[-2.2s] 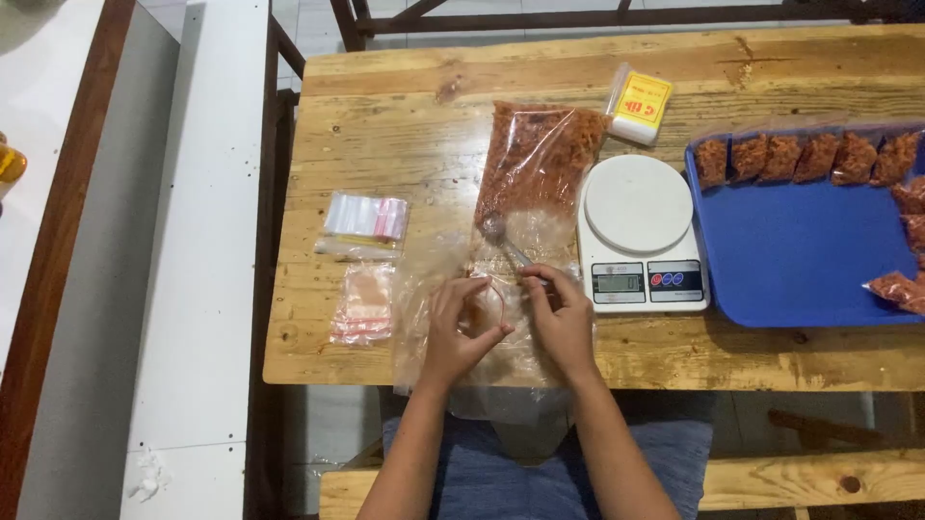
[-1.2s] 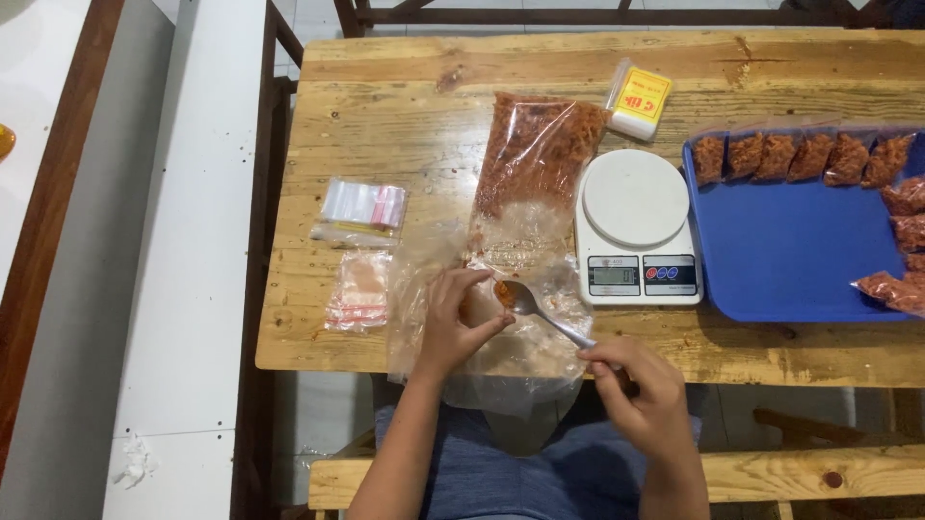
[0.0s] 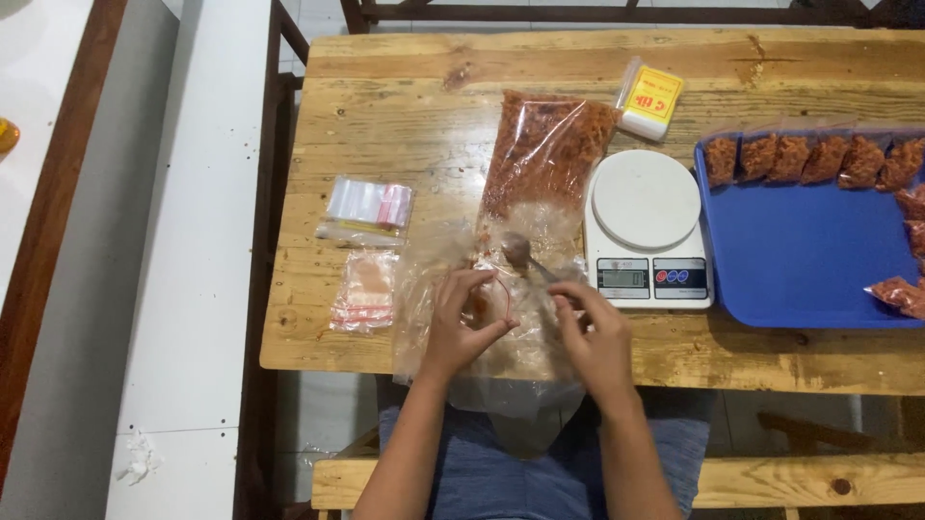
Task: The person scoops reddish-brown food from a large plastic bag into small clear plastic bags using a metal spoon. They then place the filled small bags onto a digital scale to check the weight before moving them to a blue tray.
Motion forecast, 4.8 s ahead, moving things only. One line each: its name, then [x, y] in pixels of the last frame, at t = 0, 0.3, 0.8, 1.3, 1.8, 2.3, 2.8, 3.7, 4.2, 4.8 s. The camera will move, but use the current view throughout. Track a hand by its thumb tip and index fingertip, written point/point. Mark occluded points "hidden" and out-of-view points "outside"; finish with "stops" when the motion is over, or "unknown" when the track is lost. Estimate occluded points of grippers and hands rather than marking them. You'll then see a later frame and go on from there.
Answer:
metal spoon: [543, 273] [519, 272] [565, 300] [560, 332] [528, 324] [542, 320] [584, 314] [535, 251] [520, 236] [551, 250]
right hand: [557, 302]/[548, 293] [536, 301]/[525, 294] [610, 342]/[600, 338] [607, 378]/[596, 378] [539, 359]/[538, 347] [569, 346]/[563, 343] [630, 335]/[627, 334] [541, 262]/[541, 259] [509, 246]/[515, 233] [545, 269]/[542, 260]

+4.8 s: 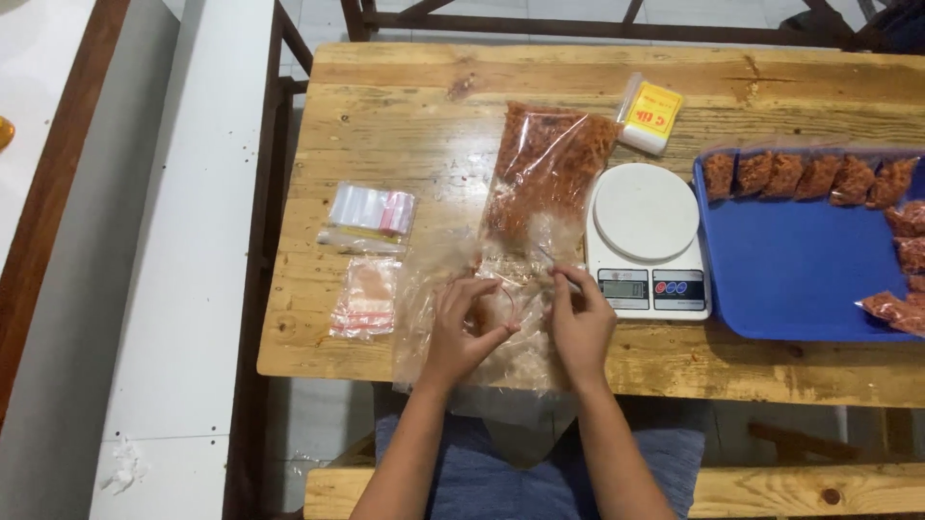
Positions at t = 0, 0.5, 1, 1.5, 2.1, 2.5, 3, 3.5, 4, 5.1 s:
metal spoon: [554, 261] [575, 281] [575, 283] [573, 280] [556, 300] [523, 284] [578, 302] [581, 328] [579, 330] [572, 336]
right hand: [548, 280]/[544, 271] [591, 303]/[586, 296] [584, 302]/[577, 296] [580, 308]/[573, 299] [566, 314]/[561, 308] [535, 307]/[527, 299] [613, 325]/[602, 322] [627, 352]/[619, 357] [626, 352]/[614, 358] [617, 359]/[599, 364]

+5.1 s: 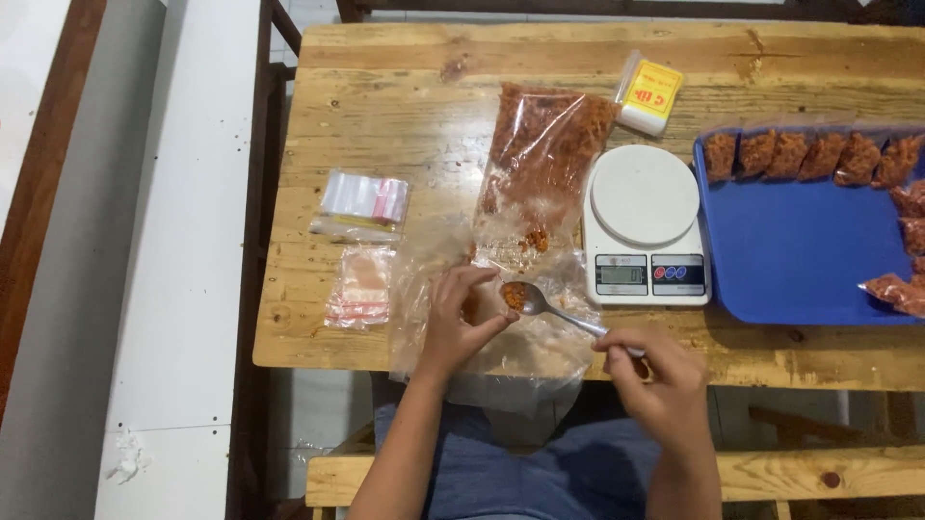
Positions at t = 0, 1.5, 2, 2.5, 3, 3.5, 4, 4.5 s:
metal spoon: [571, 321] [534, 324] [591, 299] [571, 277] [524, 267] [559, 276] [563, 317] [581, 275]
left hand: [516, 317]/[499, 275] [517, 318]/[505, 278] [512, 311]/[495, 260] [514, 314]/[487, 260] [512, 312]/[492, 265] stops
right hand: [616, 344]/[598, 349] [571, 350]/[552, 336] [646, 315]/[633, 309] [594, 291]/[585, 290] [549, 280]/[537, 283] [602, 298]/[588, 298] [601, 356]/[587, 356] [605, 300]/[593, 294]

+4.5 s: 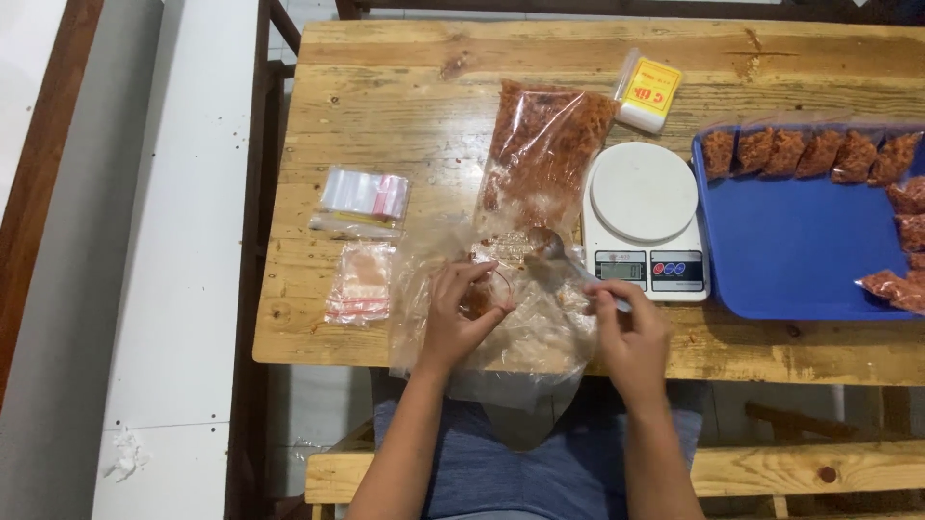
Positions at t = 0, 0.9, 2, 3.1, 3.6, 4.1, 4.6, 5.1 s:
metal spoon: [580, 272] [548, 253] [566, 284] [573, 285] [575, 276] [522, 269] [527, 266] [579, 296]
right hand: [603, 296]/[592, 291] [547, 274]/[545, 272] [606, 314]/[591, 319] [585, 313]/[579, 310] [582, 296]/[577, 294] [533, 293]/[526, 293] [558, 288]/[545, 294] [622, 330]/[609, 335]

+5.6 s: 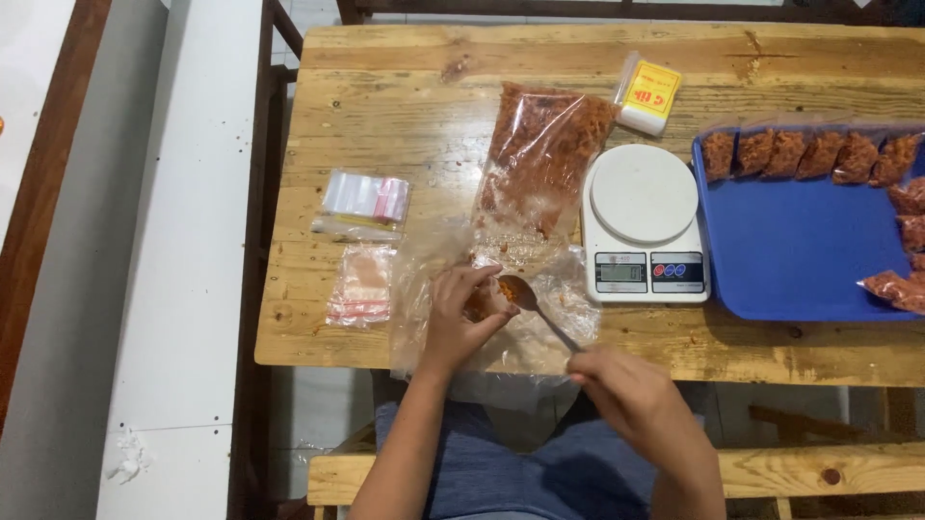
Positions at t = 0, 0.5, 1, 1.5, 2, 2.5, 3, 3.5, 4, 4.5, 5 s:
metal spoon: [551, 325] [579, 277] [568, 258] [553, 273] [511, 267] [546, 267] [530, 275] [509, 282] [565, 286] [549, 307] [519, 306]
small clear zip bag, partly filled: [484, 298] [485, 297] [485, 294] [485, 293] [482, 292] [474, 293] [450, 278] [457, 278] [472, 287] [480, 291] [484, 297]
left hand: [515, 311]/[499, 270] [513, 317]/[495, 270] [514, 316]/[498, 268] [515, 314]/[495, 265] [514, 316]/[495, 266] [509, 303]/[485, 265] [484, 279]/[451, 254] [488, 276]/[460, 251] [505, 291]/[481, 256] [498, 300]/[490, 259] [512, 310]/[505, 272]
right hand: [575, 381]/[572, 372] [596, 311]/[584, 312] [566, 296]/[560, 298] [557, 303]/[548, 307] [541, 283]/[521, 291] [592, 287]/[571, 295] [549, 299]/[532, 300] [534, 302]/[515, 310] [619, 312]/[591, 323] [594, 345]/[573, 356] [536, 326]/[520, 310]

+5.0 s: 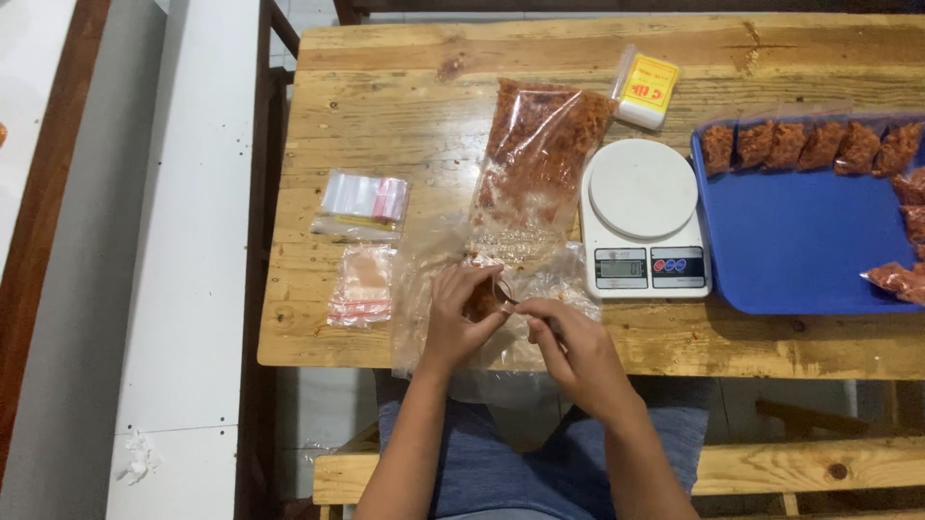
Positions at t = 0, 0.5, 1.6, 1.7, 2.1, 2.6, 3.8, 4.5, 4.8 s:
metal spoon: [515, 305] [581, 284] [524, 266] [536, 271] [566, 310] [529, 322] [550, 282] [554, 265] [547, 261]
left hand: [510, 309]/[502, 271] [505, 298]/[490, 263] [511, 305]/[483, 258] [509, 304]/[484, 262] [511, 307]/[491, 265] [512, 309]/[492, 266] [496, 291]/[475, 258] [508, 296]/[480, 258] [507, 296]/[478, 259]
right hand: [531, 325]/[516, 309] [603, 312]/[587, 308] [551, 289]/[538, 292] [570, 296]/[558, 300] [599, 341]/[584, 347] [555, 374]/[544, 374] [576, 312]/[563, 318] [563, 313]/[544, 305] [555, 296]/[542, 285]

